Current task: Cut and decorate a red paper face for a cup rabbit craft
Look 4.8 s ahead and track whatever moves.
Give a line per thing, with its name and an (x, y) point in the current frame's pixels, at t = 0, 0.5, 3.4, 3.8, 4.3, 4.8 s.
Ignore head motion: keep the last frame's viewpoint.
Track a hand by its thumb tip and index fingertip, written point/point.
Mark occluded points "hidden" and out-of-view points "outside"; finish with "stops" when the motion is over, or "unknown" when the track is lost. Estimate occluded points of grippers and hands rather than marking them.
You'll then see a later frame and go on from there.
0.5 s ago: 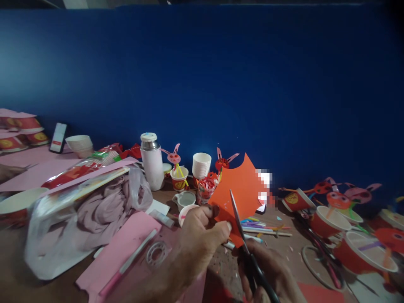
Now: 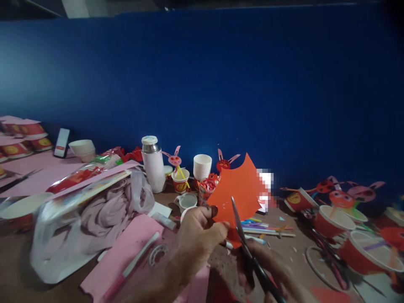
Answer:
black-handled scissors: (246, 248) (300, 239) (249, 257) (253, 253) stops
orange-red paper sheet with scalloped edges: (237, 191) (223, 178) (227, 171) (243, 187) (249, 190) (254, 197)
left hand: (231, 224)/(235, 221) (222, 213)/(223, 207) (212, 196)/(208, 198) (228, 210)/(222, 214) (234, 215)/(228, 219) (238, 222)/(232, 225)
right hand: (263, 302)/(241, 252) (286, 249)/(267, 233) (256, 298)/(233, 262) (258, 283)/(240, 262) (260, 285)/(239, 263) (256, 283)/(236, 255)

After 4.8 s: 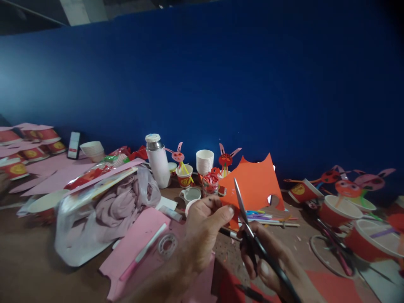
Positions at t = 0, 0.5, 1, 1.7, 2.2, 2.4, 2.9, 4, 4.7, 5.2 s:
black-handled scissors: (251, 235) (251, 235) (251, 235) (251, 237) (256, 238) (257, 239) (262, 239) (291, 249) outside (319, 300)
orange-red paper sheet with scalloped edges: (251, 185) (254, 186) (254, 187) (254, 191) (258, 195) (260, 199) (263, 202) (271, 188) (310, 246) outside
left hand: (237, 209)/(231, 212) (238, 208)/(234, 213) (237, 208)/(235, 209) (233, 211)/(233, 210) (236, 214)/(237, 213) (236, 216)/(235, 215) (239, 216)/(236, 216) (254, 221)/(243, 222) (281, 270)/(281, 269) outside
right hand: (253, 261)/(236, 239) (257, 267)/(239, 241) stops

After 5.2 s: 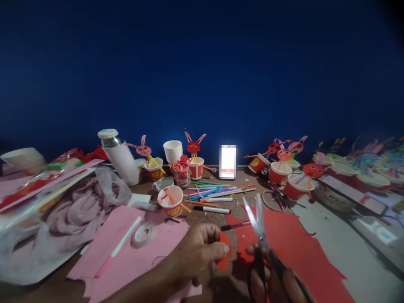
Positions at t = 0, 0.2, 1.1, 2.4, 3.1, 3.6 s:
black-handled scissors: (250, 224) (250, 221) (221, 207) (224, 197) (224, 193) (218, 198)
small orange-red paper piece: (224, 251) (215, 257) (210, 225) (205, 212) (206, 214) (210, 216)
left hand: (230, 251)/(227, 254) (222, 256)/(218, 261) (211, 232)/(210, 236) (210, 211)/(206, 215) (208, 214)/(203, 218) (211, 222)/(206, 225)

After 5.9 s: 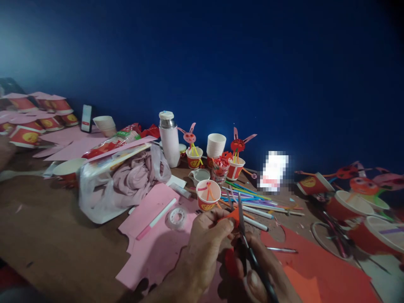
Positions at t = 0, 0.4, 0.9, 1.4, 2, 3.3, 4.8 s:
black-handled scissors: (246, 247) (245, 245) (241, 242) (244, 248) (263, 264) (280, 245) (273, 229)
small orange-red paper piece: (234, 218) (233, 219) (230, 217) (226, 221) (235, 231) (259, 267) (244, 229)
left hand: (235, 219)/(232, 224) (234, 219)/(232, 225) (229, 220)/(229, 221) (229, 224)/(230, 224) (234, 234)/(234, 237) (268, 278)/(271, 277) (251, 235)/(247, 240)
right hand: (247, 272)/(231, 242) (244, 270)/(232, 252) (242, 270)/(231, 263) (248, 277)/(233, 264) (261, 285)/(251, 272) (273, 278)/(269, 248) (261, 240)/(258, 228)

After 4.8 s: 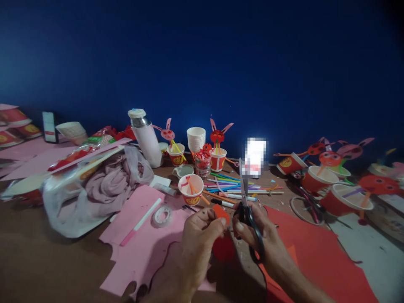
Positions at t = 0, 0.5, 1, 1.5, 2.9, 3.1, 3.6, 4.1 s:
black-handled scissors: (246, 210) (230, 229) (230, 229) (229, 229) (236, 236) (237, 238) (253, 245) (249, 219)
small orange-red paper piece: (222, 215) (208, 204) (210, 207) (210, 208) (210, 213) (211, 214) (219, 223) (234, 239)
left hand: (228, 220)/(225, 225) (210, 209)/(213, 212) (215, 214)/(216, 215) (214, 216)/(216, 217) (212, 220)/(214, 219) (213, 221)/(215, 221) (221, 234)/(223, 234) (234, 252)/(233, 256)
right hand: (233, 222)/(234, 212) (230, 256)/(217, 236) (231, 260)/(215, 229) (230, 261)/(218, 238) (228, 260)/(225, 252) (228, 264)/(223, 251) (267, 288)/(247, 247) (238, 252)/(239, 224)

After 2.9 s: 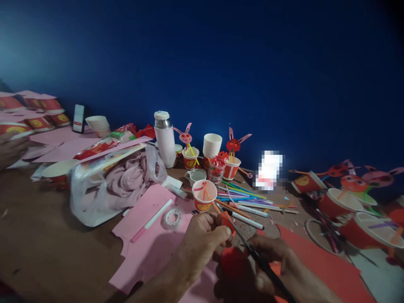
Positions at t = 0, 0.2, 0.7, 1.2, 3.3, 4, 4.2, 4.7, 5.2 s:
black-handled scissors: (254, 253) (255, 255) (272, 266) (271, 238) hidden (244, 242) (245, 243) (244, 241) (247, 246)
small orange-red paper piece: (227, 224) (229, 225) (238, 236) (253, 256) (220, 211) (231, 222) (231, 223) stops
left hand: (229, 232)/(230, 231) (230, 233)/(232, 233) (240, 248)/(241, 248) (253, 270)/(251, 274) (221, 215)/(219, 217) (232, 227)/(231, 229) (231, 228)/(232, 229) stops
right hand: (247, 278)/(241, 268) (248, 282)/(240, 266) outside/(263, 267) (259, 272)/(258, 241) unknown

